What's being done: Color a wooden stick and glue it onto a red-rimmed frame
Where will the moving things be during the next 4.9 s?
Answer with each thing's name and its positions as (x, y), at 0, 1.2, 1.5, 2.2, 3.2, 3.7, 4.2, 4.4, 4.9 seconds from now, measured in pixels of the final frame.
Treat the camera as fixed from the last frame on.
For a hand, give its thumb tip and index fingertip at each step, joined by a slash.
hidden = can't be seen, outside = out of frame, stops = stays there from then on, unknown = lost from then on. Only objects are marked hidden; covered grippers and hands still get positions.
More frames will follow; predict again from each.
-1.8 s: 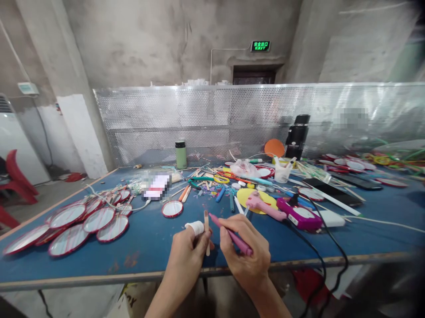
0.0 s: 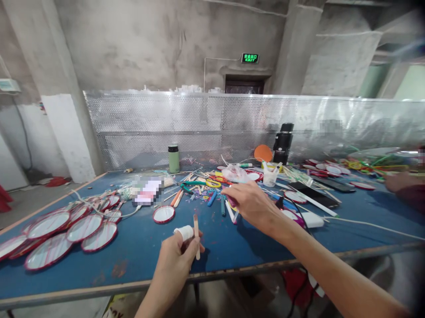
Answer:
pink marker: (230, 198) (214, 205) stops
teal marker: (223, 206) (223, 206) (225, 208) (229, 214) (224, 212) stops
left hand: (199, 236)/(202, 238) (199, 234)/(202, 247) stops
right hand: (230, 198)/(221, 198) (223, 202)/(225, 208) unknown

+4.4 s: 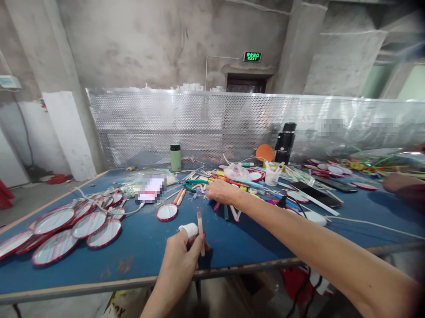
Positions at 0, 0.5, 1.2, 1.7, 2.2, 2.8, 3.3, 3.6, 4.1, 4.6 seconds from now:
blue marker: hidden hidden (248, 225) (232, 234) (228, 241) stops
right hand: (212, 195)/(213, 199) (216, 190)/(204, 187) (235, 218)/(235, 222) (219, 224)/(214, 223) (216, 232)/(211, 233) stops

